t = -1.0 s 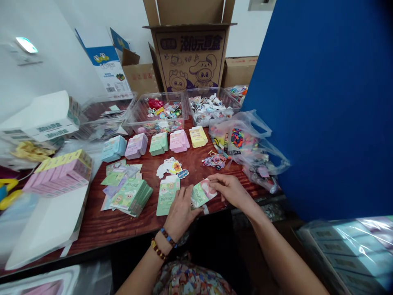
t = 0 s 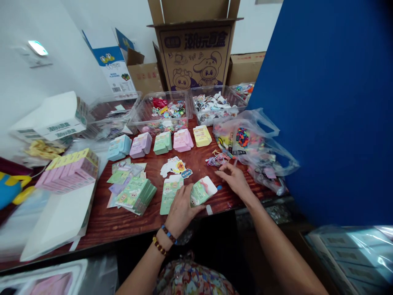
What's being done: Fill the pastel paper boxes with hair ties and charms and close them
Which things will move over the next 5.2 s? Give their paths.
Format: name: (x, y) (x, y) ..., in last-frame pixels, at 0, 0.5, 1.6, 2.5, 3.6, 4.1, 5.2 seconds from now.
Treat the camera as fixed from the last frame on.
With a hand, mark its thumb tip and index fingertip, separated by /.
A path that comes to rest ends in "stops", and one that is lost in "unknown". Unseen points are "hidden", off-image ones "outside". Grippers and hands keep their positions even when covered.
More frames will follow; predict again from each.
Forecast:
green paper box: (202, 191) (206, 198) (201, 197) (192, 191) (178, 232) (179, 247) (171, 255)
left hand: (203, 206)/(196, 186) (208, 211)/(203, 187) (202, 208)/(198, 188) (197, 204)/(183, 183) (170, 235)/(169, 207) (172, 252)/(171, 220) (168, 251)/(161, 218)
right hand: (216, 172)/(219, 173) (211, 194)/(207, 193) (245, 140)/(245, 144) (200, 182)/(197, 183) (186, 223)/(181, 205) (188, 226)/(182, 210) (179, 239)/(163, 232)

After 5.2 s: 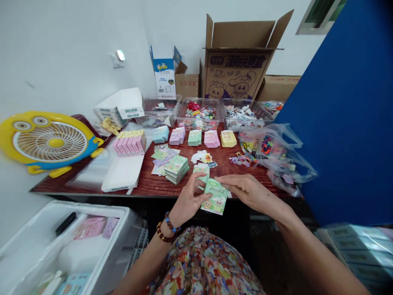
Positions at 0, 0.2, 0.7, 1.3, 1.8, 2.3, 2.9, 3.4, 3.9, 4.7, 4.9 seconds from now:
green paper box: (214, 197) (214, 194) (206, 196) (173, 162) stops
green paper box: (201, 170) (201, 170) (201, 170) (201, 170) (199, 177) (207, 181) (214, 196) (217, 195) (218, 199) (215, 204) (214, 204)
left hand: (212, 195)/(207, 176) (211, 194)/(209, 173) (205, 193)/(204, 181) (156, 173)/(149, 168) (199, 196)/(201, 188) (195, 186)/(192, 177) (220, 194)/(216, 188) (212, 194)/(210, 178) (214, 197)/(213, 182) (213, 202)/(211, 188) (213, 201)/(209, 187)
right hand: (223, 186)/(212, 182) (225, 187)/(216, 178) (213, 201)/(207, 181) (172, 168)/(178, 150) (200, 174)/(203, 169) (208, 172)/(212, 173) (215, 190)/(221, 193) (217, 187)/(218, 182) (222, 184)/(221, 190) (219, 186)/(215, 187) (218, 187)/(213, 187)

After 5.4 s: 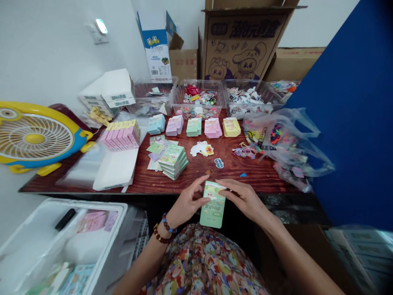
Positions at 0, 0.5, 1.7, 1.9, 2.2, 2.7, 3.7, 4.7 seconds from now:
green paper box: (213, 205) (219, 186) (211, 186) (210, 185) (203, 182) (204, 177) (203, 175) (210, 176)
light green card: (155, 147) (155, 147) (153, 148) (152, 149) (164, 132) (216, 163) hidden hidden
left hand: (211, 198)/(210, 179) (208, 189)/(204, 171) unknown
right hand: (222, 191)/(214, 183) (224, 177)/(222, 178) (158, 154)/(162, 146) (160, 150)/(161, 146) (173, 130)/(175, 132) (219, 155)/(221, 158) (220, 158)/(222, 161) (246, 149)/(247, 152)

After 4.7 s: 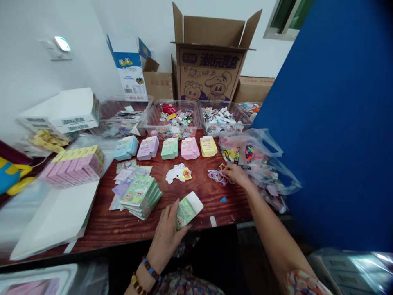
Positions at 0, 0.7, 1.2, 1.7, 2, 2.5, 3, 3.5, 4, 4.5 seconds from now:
green paper box: (188, 210) (188, 210) (188, 210) (189, 210) (189, 210) (191, 209) (197, 211) (199, 207) (191, 210) (190, 210)
pink hair tie: hidden (215, 202) (215, 202) (215, 203) (221, 193) (221, 190) (204, 206) hidden hidden hidden
light blue hair tie: hidden hidden hidden hidden (228, 197) (219, 201) stops
left hand: (186, 222)/(181, 199) (187, 222)/(182, 200) (188, 223)/(182, 200) (189, 222)/(183, 200) (189, 223)/(183, 200) (191, 225)/(186, 202) (198, 227)/(194, 201) (200, 222)/(192, 197) (193, 219)/(185, 200) (193, 219)/(185, 200)
right hand: (224, 171)/(225, 174) (227, 186)/(225, 190) (233, 181)/(237, 184) (218, 199)/(222, 203) (221, 192)/(222, 198) (227, 188)/(228, 192) (210, 201)/(211, 205) (217, 186)/(214, 188) (248, 159)/(248, 161) (252, 155)/(254, 159)

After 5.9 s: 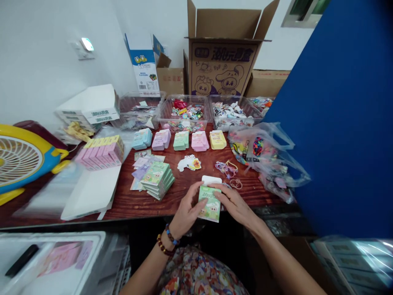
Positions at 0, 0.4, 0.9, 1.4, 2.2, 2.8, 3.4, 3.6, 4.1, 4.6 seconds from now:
green paper box: (209, 203) (207, 215) (205, 220) (201, 225) (200, 230) (184, 229) (153, 174) (163, 175) hidden hidden
stack of green paper boxes: (160, 184) (160, 184) (160, 184) (160, 184) (160, 184) (160, 184) (154, 187) (160, 187) (182, 188) (182, 186)
left hand: (205, 199)/(204, 183) (205, 212)/(203, 196) (203, 220)/(202, 203) (199, 224)/(193, 207) (197, 224)/(193, 200) (183, 224)/(184, 208) (139, 188)/(146, 188) (149, 182)/(155, 184) (163, 185)/(166, 194) (166, 189)/(170, 188)
right hand: (215, 193)/(207, 188) (213, 201)/(214, 203) (213, 205)/(208, 189) (208, 204)/(205, 208) (210, 220)/(196, 206) (191, 246)/(181, 212) (151, 186)/(155, 168) (163, 190)/(165, 170) (196, 198)/(195, 184) (196, 190)/(192, 188)

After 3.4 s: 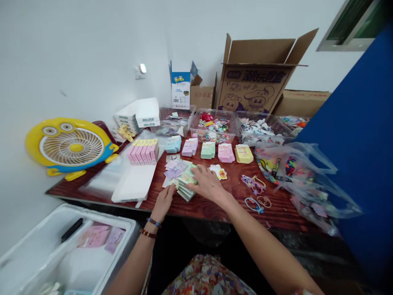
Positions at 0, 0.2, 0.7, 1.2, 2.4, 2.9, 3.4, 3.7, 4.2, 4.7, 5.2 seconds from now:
green paper box: (189, 175) (198, 177) hidden hidden hidden hidden hidden hidden hidden hidden hidden
stack of green paper boxes: (186, 188) (192, 188) (212, 193) (212, 191) (137, 163) (139, 161) stops
left hand: (176, 185)/(179, 187) (184, 181)/(187, 185) (197, 186)/(197, 195) (200, 191)/(201, 191) (129, 167)/(127, 172) (128, 178)/(120, 172) (125, 191)/(122, 182) (124, 184)/(113, 175) (146, 180)/(143, 171) (151, 184)/(147, 176) (154, 184)/(152, 177)
right hand: (187, 185)/(191, 170) (197, 191)/(199, 173) (225, 206)/(223, 192) (226, 197)/(222, 195) (150, 168)/(150, 170) (146, 173)/(142, 175) (131, 180)/(125, 174) (170, 154)/(167, 156) (189, 153)/(191, 151) (189, 150)/(190, 151) (189, 148)/(192, 151)

